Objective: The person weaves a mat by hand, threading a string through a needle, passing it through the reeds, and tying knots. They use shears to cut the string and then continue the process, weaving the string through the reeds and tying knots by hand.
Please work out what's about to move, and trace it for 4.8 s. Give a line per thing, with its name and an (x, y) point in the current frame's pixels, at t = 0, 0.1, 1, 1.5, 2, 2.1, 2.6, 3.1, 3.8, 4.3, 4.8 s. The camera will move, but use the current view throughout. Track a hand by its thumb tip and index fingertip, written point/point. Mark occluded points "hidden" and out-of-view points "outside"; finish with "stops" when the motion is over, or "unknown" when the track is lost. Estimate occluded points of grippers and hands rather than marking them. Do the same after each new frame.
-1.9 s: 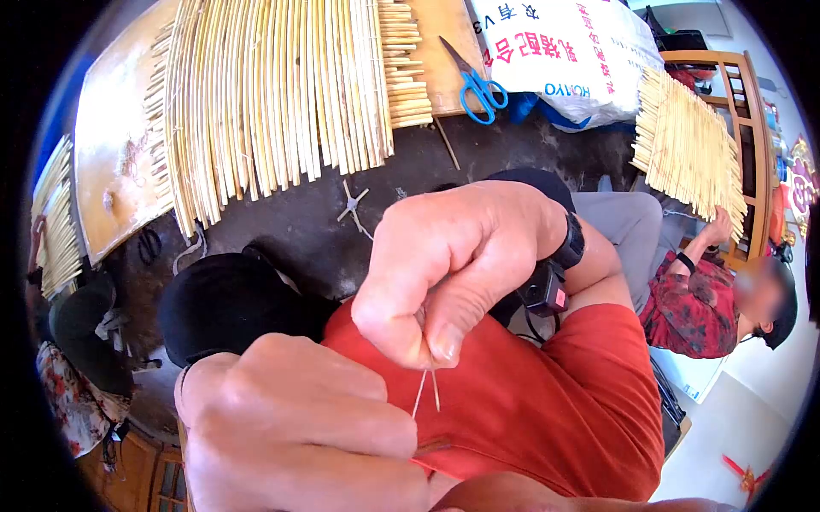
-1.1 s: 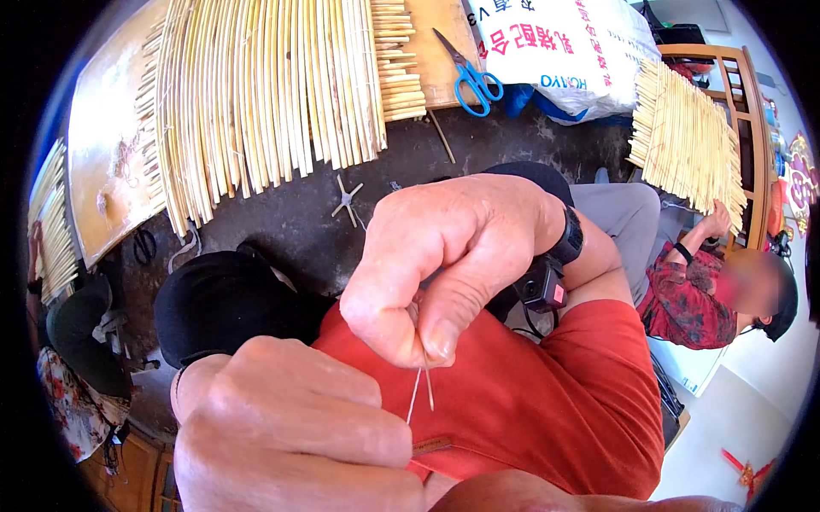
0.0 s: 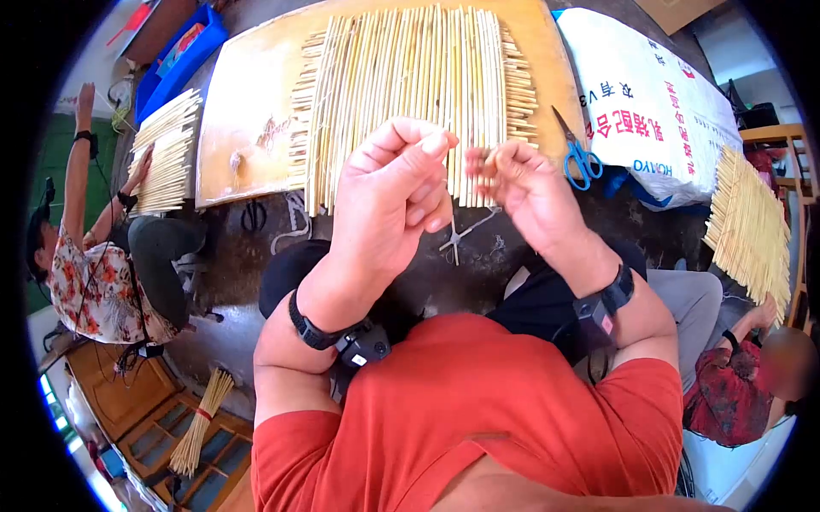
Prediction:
white string: (471, 227) (477, 151) (457, 133) (466, 119) (430, 112) (430, 112) (411, 121) (387, 119) (454, 414) (511, 387) (396, 115)
metal needle: hidden hidden (440, 114) (456, 102) hidden hidden hidden (377, 103) (372, 94) (408, 79) (384, 100)
left hand: (433, 132)/(437, 146) (437, 149)/(441, 165) (433, 116)/(433, 121) (444, 100)/(447, 103) (394, 76)/(399, 75) (384, 78)/(387, 77) (365, 107)/(370, 101) (365, 114)/(370, 114) (355, 106)/(361, 106) (391, 99)/(395, 99) (379, 113)/(376, 113)
right hand: (504, 146)/(497, 159) (521, 130)/(510, 139) (470, 131)/(464, 133) (474, 120)/(469, 122) (445, 102)/(438, 106) (442, 106)/(437, 109) (427, 112)/(435, 120) (398, 128)/(392, 130) (446, 362)/(434, 361) (484, 320)/(485, 315) (409, 120)/(409, 128)

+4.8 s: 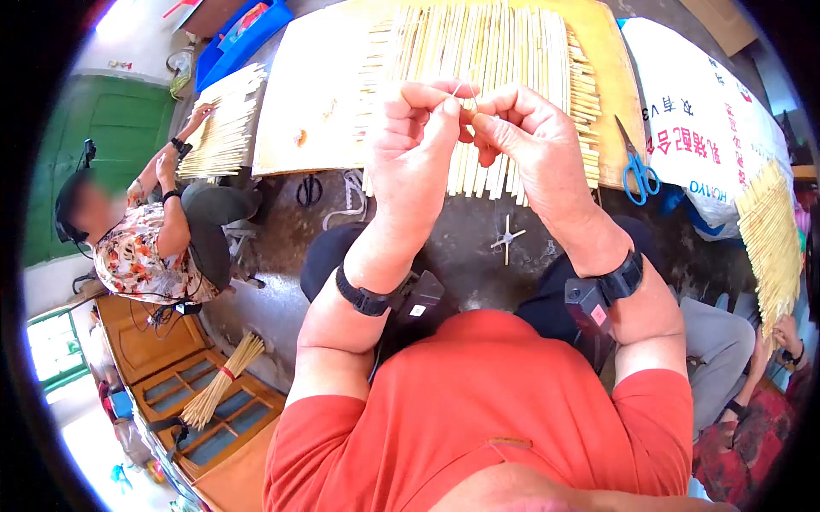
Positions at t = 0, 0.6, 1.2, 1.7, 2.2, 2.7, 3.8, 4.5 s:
white string: (468, 105) (454, 114) (453, 121) (451, 116) (448, 122) (448, 121) (473, 118) (450, 126)
metal needle: (456, 90) (444, 96) (444, 101) (437, 102) (436, 102) (435, 102) hidden hidden
left hand: (451, 101)/(448, 101) (439, 109)/(434, 107) (439, 111)/(436, 110) (432, 111)/(434, 111) (427, 111)/(433, 110) (426, 111)/(431, 112) (469, 125)/(467, 126) (434, 108)/(435, 108)
right hand: (480, 111)/(479, 119) (467, 121)/(465, 123) (461, 126)/(458, 128) (463, 120)/(459, 127) (456, 128)/(452, 131) (455, 127)/(452, 130) (480, 111)/(487, 108) (463, 128)/(456, 130)

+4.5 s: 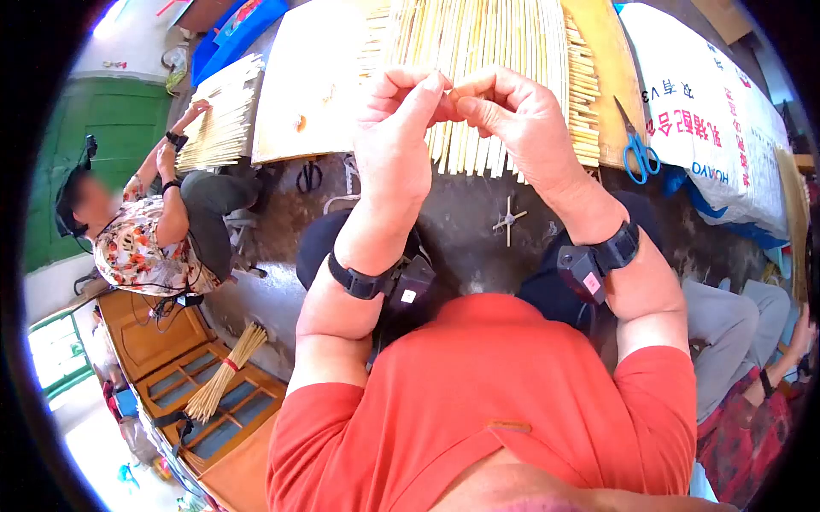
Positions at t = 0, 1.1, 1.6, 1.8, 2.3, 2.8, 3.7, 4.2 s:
white string: (450, 93) (433, 87) (435, 83) (433, 82) (430, 85) (440, 87) (490, 79) (494, 90)
left hand: (433, 76)/(435, 76) (416, 83)/(414, 84) (418, 76)/(418, 77) (417, 74)/(419, 73) (417, 76)/(413, 74) (424, 72)/(438, 76) (467, 86)/(474, 94) (440, 62)/(496, 69)
right hand: (462, 96)/(456, 98) (446, 87)/(439, 94) (446, 82)/(440, 90) (444, 80)/(439, 88) (439, 86)/(435, 94) (449, 86)/(449, 89) (499, 57)/(499, 44) (512, 59)/(505, 58)

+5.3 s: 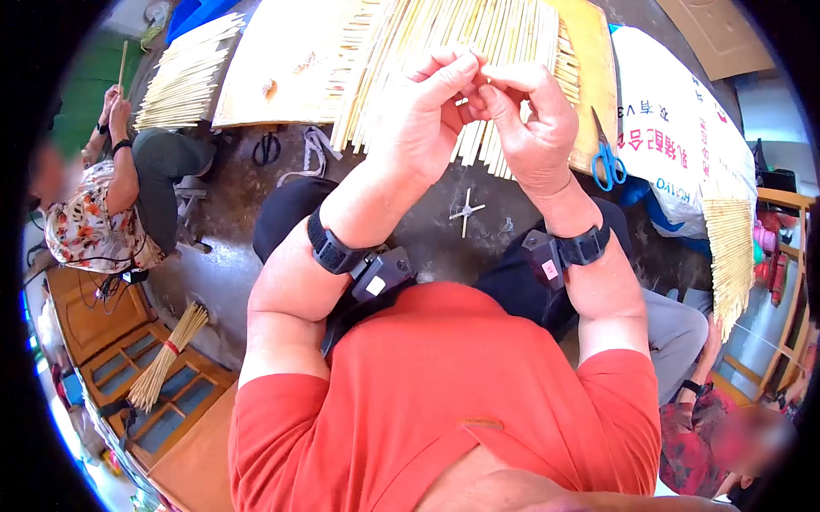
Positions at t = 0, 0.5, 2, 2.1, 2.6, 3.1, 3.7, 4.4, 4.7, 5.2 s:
white string: (482, 79) (490, 76) (506, 83) (507, 84) (502, 79) (487, 97) (481, 125) (482, 161) (453, 160) (462, 172)
left hand: (463, 59)/(475, 59) (475, 73)/(482, 82) (496, 88)/(497, 90) (497, 89)/(497, 91) (486, 81)/(489, 85) (486, 82)/(484, 87) (492, 85)/(489, 90) (499, 101)/(495, 107) (455, 67)/(449, 71) (465, 68)/(464, 70)
right hand: (488, 83)/(490, 75) (499, 64)/(494, 43) (513, 63)/(519, 62) (515, 61)/(520, 61) (521, 54)/(520, 38) (491, 70)/(499, 74) (500, 64)/(508, 64) (509, 56)/(518, 48) (474, 76)/(469, 80) (503, 71)/(505, 72)

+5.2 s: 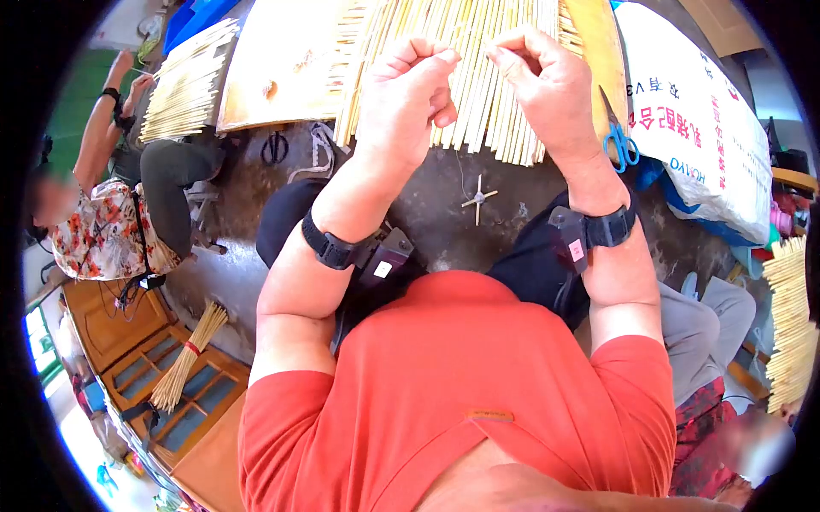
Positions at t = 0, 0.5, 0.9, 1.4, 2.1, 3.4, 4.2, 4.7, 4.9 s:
white string: (459, 160) (459, 161) (455, 166) (538, 128) (595, 231) (631, 225) (498, 238) (555, 277) (555, 281)
cross-shaped wooden string spool: (479, 197) (479, 197) (479, 197) (479, 197) (479, 197) (479, 197) (486, 209) (476, 261) (469, 272)
left hand: (451, 51)/(451, 53) (463, 64)/(455, 49) (414, 38)/(426, 46) (511, 117)/(510, 127) (559, 236)/(555, 244) (626, 224)/(625, 214) (480, 201)/(480, 207) (463, 198)/(461, 205) (465, 200)/(462, 206)
right hand: (494, 51)/(496, 52) (492, 58)/(496, 60) (479, 81)/(485, 83) (604, 90)/(598, 101) (662, 184)/(652, 196) (691, 188)/(679, 201) (554, 313)/(554, 293) outside outside

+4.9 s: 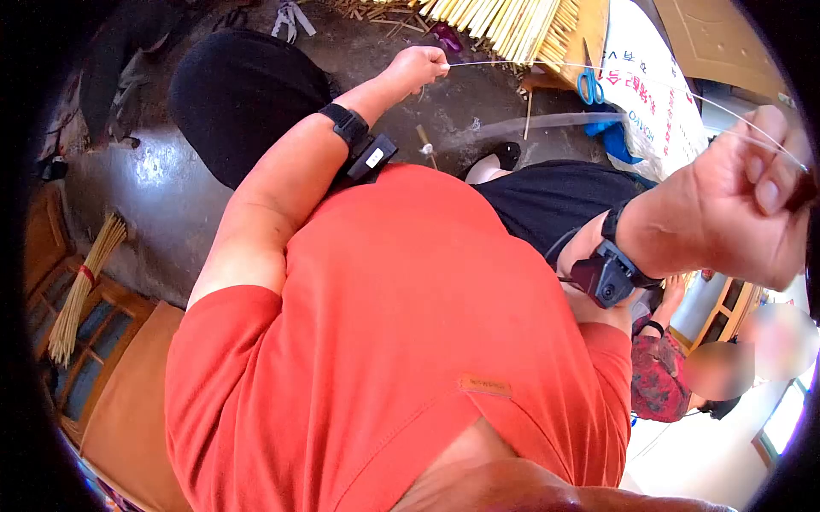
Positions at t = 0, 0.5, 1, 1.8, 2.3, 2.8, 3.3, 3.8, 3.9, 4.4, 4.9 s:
white string: (602, 69) (635, 69) (467, 88) (505, 74) (558, 75) (540, 81) (606, 130) (625, 244) (617, 254) (577, 261) (524, 196)
cross-shaped wooden string spool: (428, 148) (424, 103) (390, 123) (463, 132) (453, 109) (428, 101) (411, 125) (453, 179) (448, 171) (391, 128) (442, 125)
left hand: (450, 64)/(445, 71) (449, 56)/(445, 60) (466, 50)/(467, 59) (478, 77)/(474, 86) (522, 79)/(518, 89) (498, 73)/(493, 83) (465, 92)/(458, 99) (476, 145)/(472, 149) (485, 157)/(479, 160) (442, 135)/(441, 136) (495, 103)/(482, 105)

